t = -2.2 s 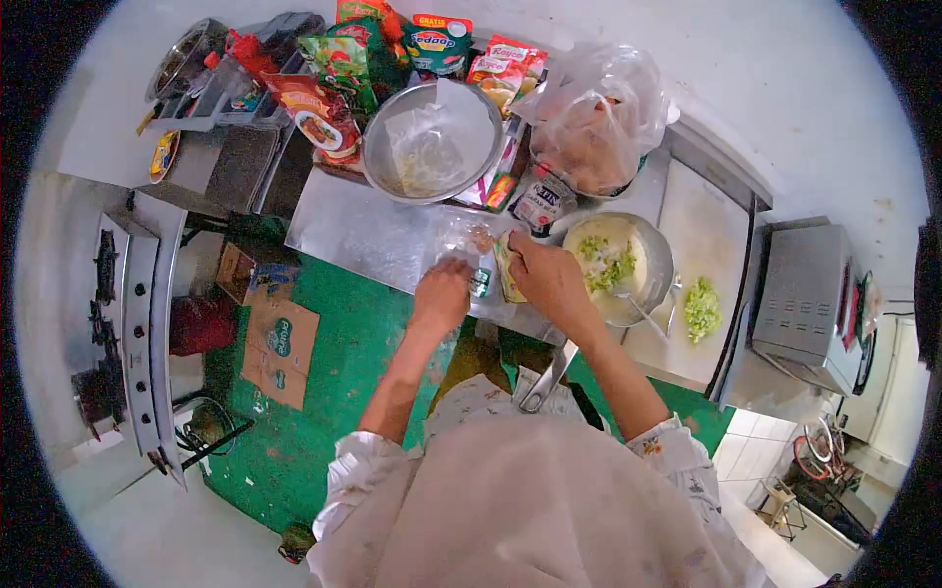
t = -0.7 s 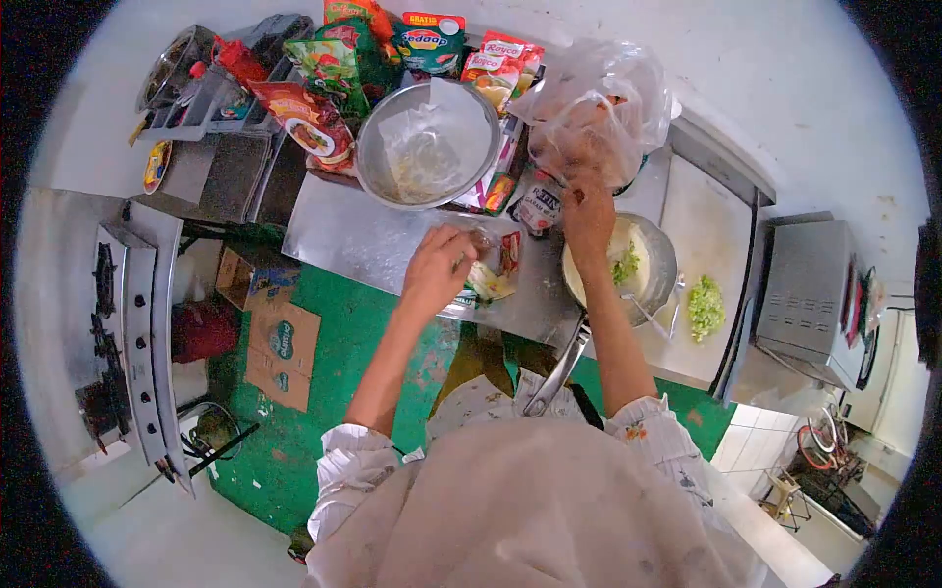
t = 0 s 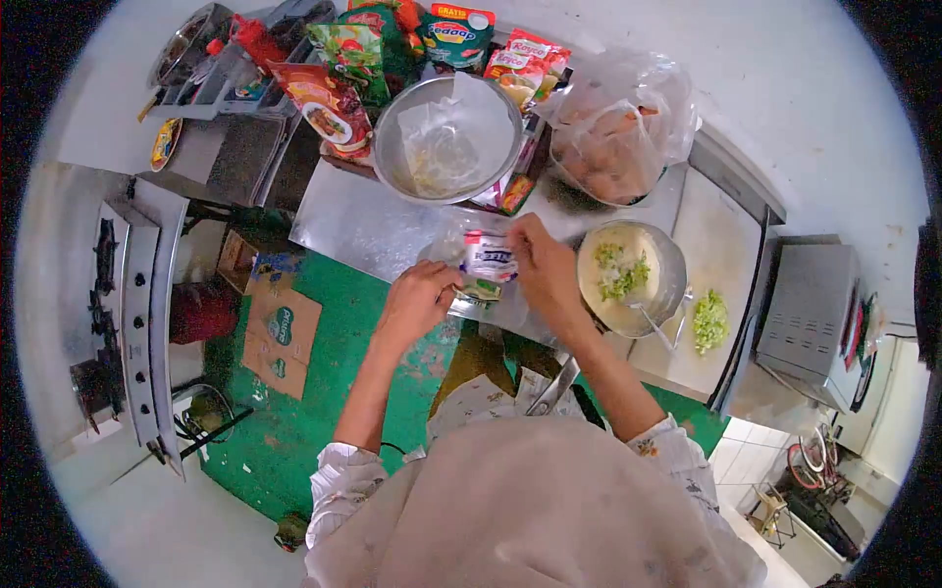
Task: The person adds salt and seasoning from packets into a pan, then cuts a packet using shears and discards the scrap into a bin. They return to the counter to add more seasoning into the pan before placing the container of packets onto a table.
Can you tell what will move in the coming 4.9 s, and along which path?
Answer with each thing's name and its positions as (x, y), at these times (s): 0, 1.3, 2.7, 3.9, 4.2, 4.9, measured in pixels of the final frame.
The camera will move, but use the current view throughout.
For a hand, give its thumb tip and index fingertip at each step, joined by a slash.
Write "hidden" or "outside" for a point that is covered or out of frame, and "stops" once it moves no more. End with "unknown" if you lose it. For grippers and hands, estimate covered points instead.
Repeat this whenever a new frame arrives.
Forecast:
white and blue salt packet: (490, 256) (494, 234) stops
clear plastic container: (477, 270) (485, 271) (506, 268) (503, 259) stops
small red sachet: hidden (532, 262) (561, 250) hidden hidden hidden
green and tan seasoning packet: hidden hidden (549, 294) (683, 395) (693, 395) (682, 382)
left hand: (446, 285)/(454, 280) (459, 246)/(459, 233) (489, 258)/(481, 233) (688, 396)/(688, 384) (701, 396)/(699, 377) (690, 375)/(686, 357)
right hand: (516, 233)/(520, 233) (538, 243)/(547, 225) (575, 303)/(577, 298) (713, 379)/(716, 375) (725, 380)/(728, 375) (678, 331)/(679, 326)

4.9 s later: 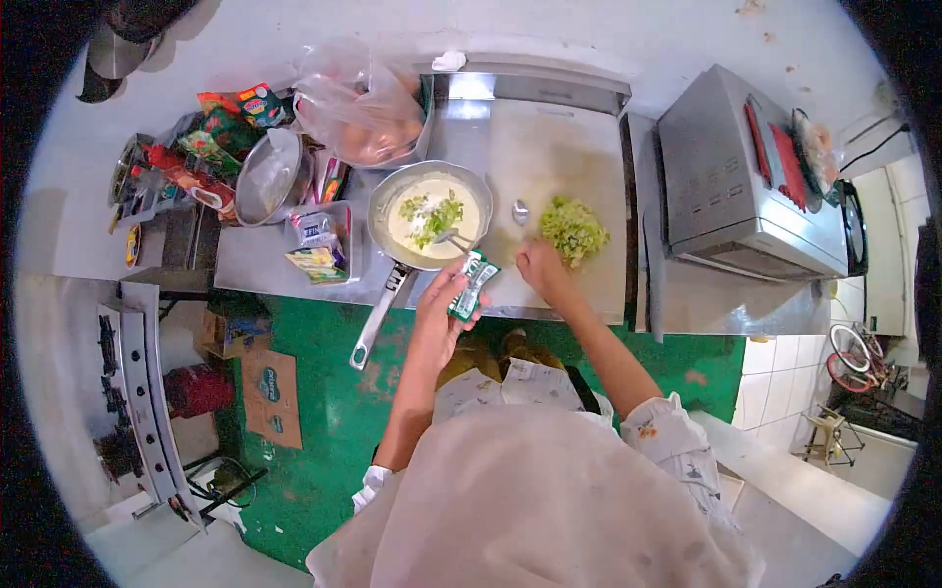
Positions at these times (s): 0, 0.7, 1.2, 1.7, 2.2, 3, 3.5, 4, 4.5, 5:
green and tan seasoning packet: (471, 285) (487, 284) (492, 277) (506, 290) (512, 237) (498, 230) (538, 216) (589, 239) (563, 194) (509, 218)
green, white and yellow seasoning packet: hidden (478, 264) (480, 254) (487, 261) (496, 272) (363, 273) (385, 253) (505, 161) (492, 166) (492, 166)
left hand: (462, 271)/(472, 258) (452, 245)/(485, 249) (481, 267)/(475, 241) (492, 268)/(493, 249) (488, 269)/(481, 241) (350, 270)/(341, 263) (369, 259)/(365, 246) (500, 151)/(493, 142) (509, 164)/(518, 165) (468, 172)/(491, 183)
right hand: (517, 250)/(522, 246) (492, 243)/(484, 237) (502, 248)/(498, 227) (504, 237)/(505, 229) (524, 217)/(528, 216) (523, 207)/(527, 201) (571, 198)/(570, 189) (625, 224)/(633, 222) (599, 182)/(608, 182) (537, 213)/(546, 205)

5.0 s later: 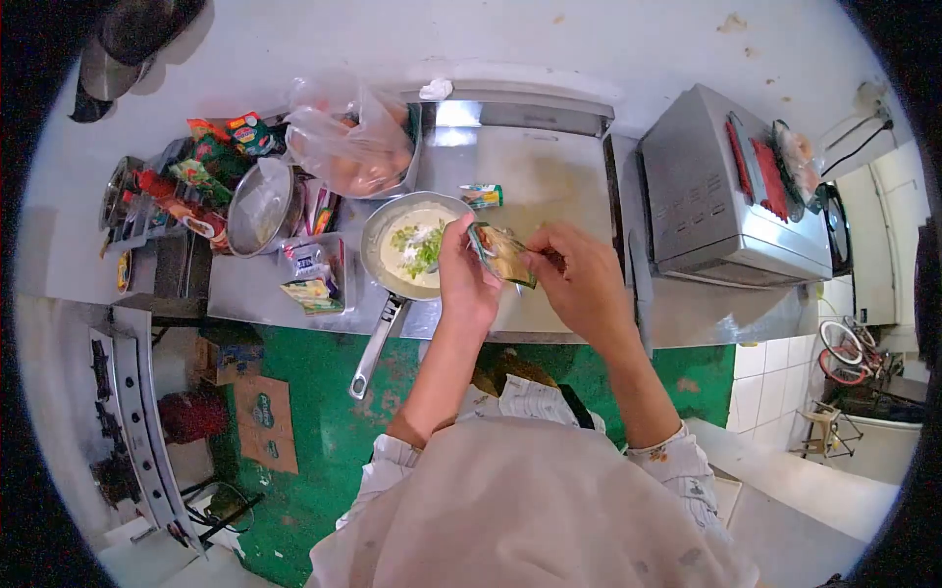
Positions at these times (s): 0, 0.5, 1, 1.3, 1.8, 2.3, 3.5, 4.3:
green and tan seasoning packet: (502, 254) (491, 265) (485, 268) (481, 260) (488, 257) (485, 245) (480, 254) (436, 254)
left hand: (461, 209)/(483, 219) (446, 214)/(470, 220) (452, 218)/(469, 222) (448, 218)/(464, 222) (445, 216)/(455, 214) (442, 216)/(456, 216) (446, 211)/(458, 214) (405, 221)/(424, 224)
right hand: (530, 251)/(537, 242) (512, 263)/(508, 258) (509, 272)/(505, 252) (501, 279)/(509, 246) (531, 252)/(531, 242) (513, 252)/(525, 245) (503, 261)/(509, 261) (524, 269)/(529, 271)

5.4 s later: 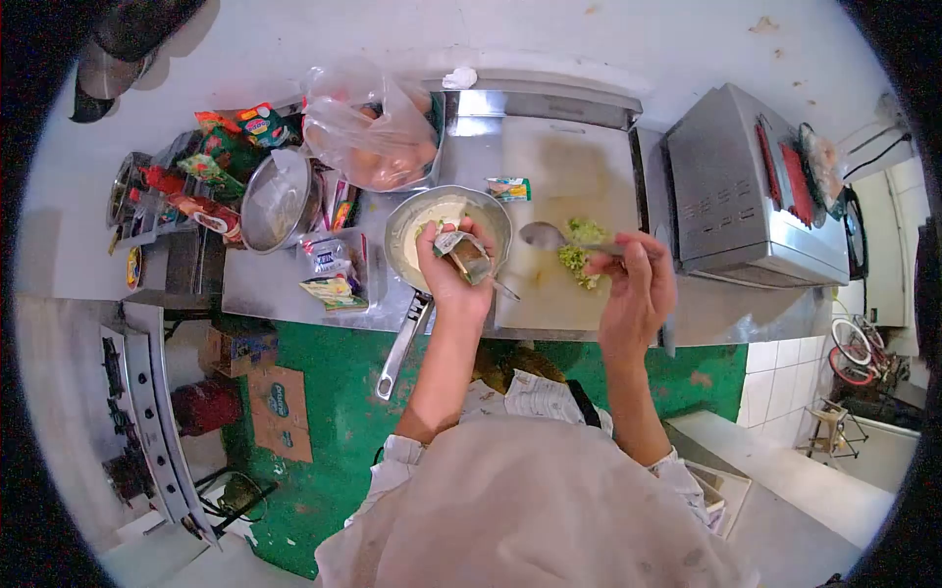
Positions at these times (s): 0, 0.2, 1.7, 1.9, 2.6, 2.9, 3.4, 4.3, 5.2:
green and tan seasoning packet: (464, 256) (467, 253) (462, 260) (463, 262) (453, 261) (446, 263) (437, 264) (430, 262) (329, 292)
metal spoon: (567, 241) (504, 274) (480, 276) (487, 275) (502, 262) (492, 263) (485, 263) (480, 260) (452, 213)
left hand: (431, 219)/(446, 225) (432, 217)/(448, 224) (429, 225)/(451, 226) (429, 226)/(450, 231) (421, 231)/(440, 235) (411, 233)/(431, 236) (404, 234)/(425, 236) (397, 238)/(419, 236) (302, 282)/(319, 266)
right hand: (628, 243)/(617, 233) (536, 295)/(537, 280) (495, 290)/(483, 278) (518, 269)/(504, 266) (559, 250)/(543, 244) (540, 249)/(525, 243) (540, 246)/(524, 240) (542, 242)/(526, 234) (504, 204)/(495, 194)

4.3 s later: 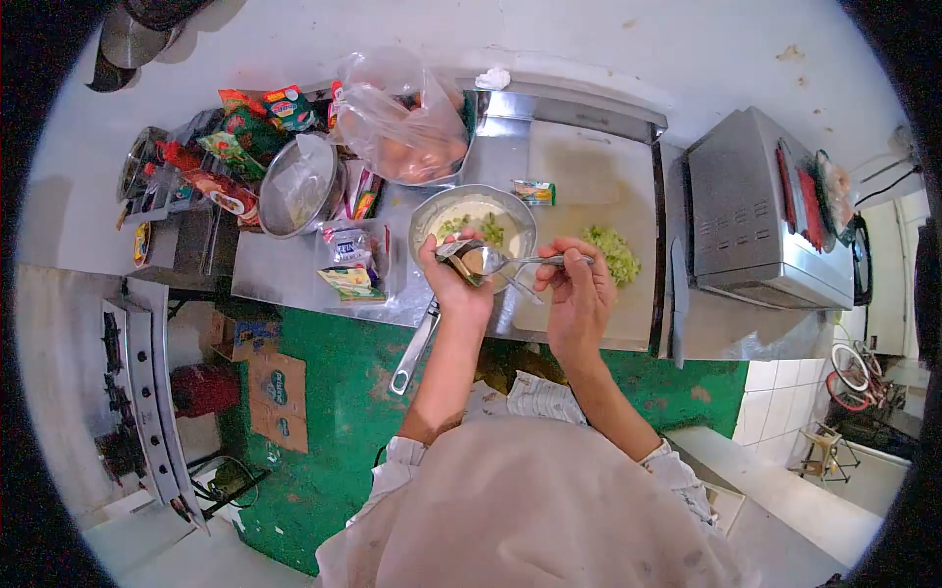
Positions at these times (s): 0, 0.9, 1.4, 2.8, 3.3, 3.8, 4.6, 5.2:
green and tan seasoning packet: (464, 259) (363, 281) (380, 273) (604, 208) (589, 197) stops
green, white and yellow seasoning packet: (534, 193) (534, 193) (534, 193) (534, 193) (534, 193) (526, 188) (548, 227) (540, 246)
metal spoon: (518, 260) (486, 212) (544, 222) (582, 275) stops
left hand: (427, 232)/(449, 232) (323, 270)/(342, 255) (341, 258)/(360, 242) (433, 257)/(459, 247) (434, 257)/(455, 249) (450, 237)/(470, 230) (553, 211)/(560, 210) (548, 235)/(551, 229)
right hand: (578, 247)/(562, 238) (541, 207)/(532, 197) (584, 232)/(578, 224) (622, 215)/(624, 213) (602, 194)/(613, 186) (538, 179)/(535, 173) (576, 224)/(581, 216) (580, 256)/(575, 241)

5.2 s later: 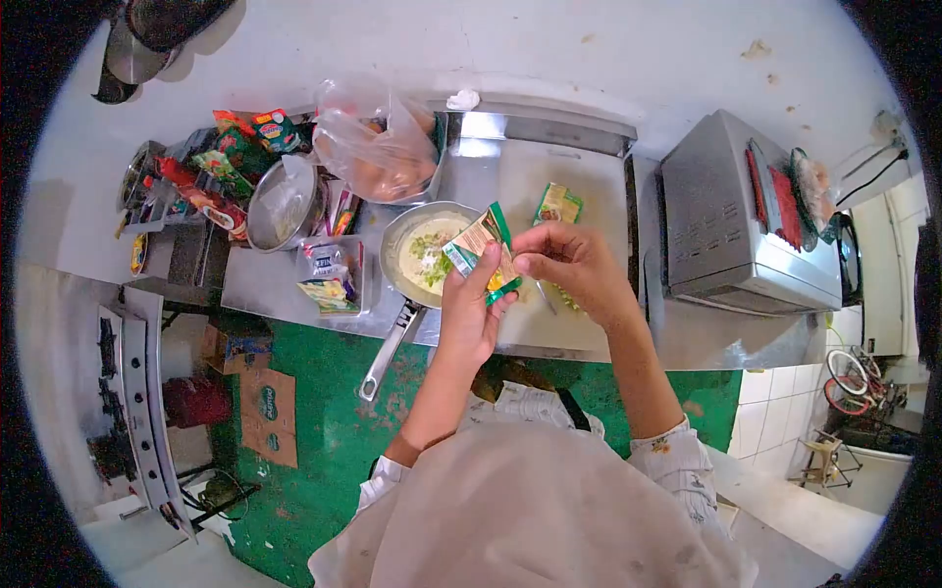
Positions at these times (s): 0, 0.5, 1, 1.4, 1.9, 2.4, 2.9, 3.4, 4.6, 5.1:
green, white and yellow seasoning packet: (483, 253) (478, 260) (273, 349) (172, 425) (131, 361) (119, 304) (104, 284) (138, 448) outside outside
kitchen shears: hidden hidden hidden hidden hidden hidden (120, 267) (168, 466) outside outside
left hand: (489, 242)/(496, 237) (485, 250)/(487, 244) (269, 341)/(276, 333) (165, 421)/(168, 416) (126, 355)/(129, 353) (114, 299)/(117, 298) (98, 280)/(106, 261) (136, 453)/(139, 456) outside outside
right hand: (517, 259)/(514, 246) (517, 267)/(514, 256) (330, 333)/(331, 321) (145, 393)/(147, 386) (132, 216)/(134, 212) (138, 197)/(137, 192) (119, 271)/(126, 261) (182, 489)/(174, 493) outside outside

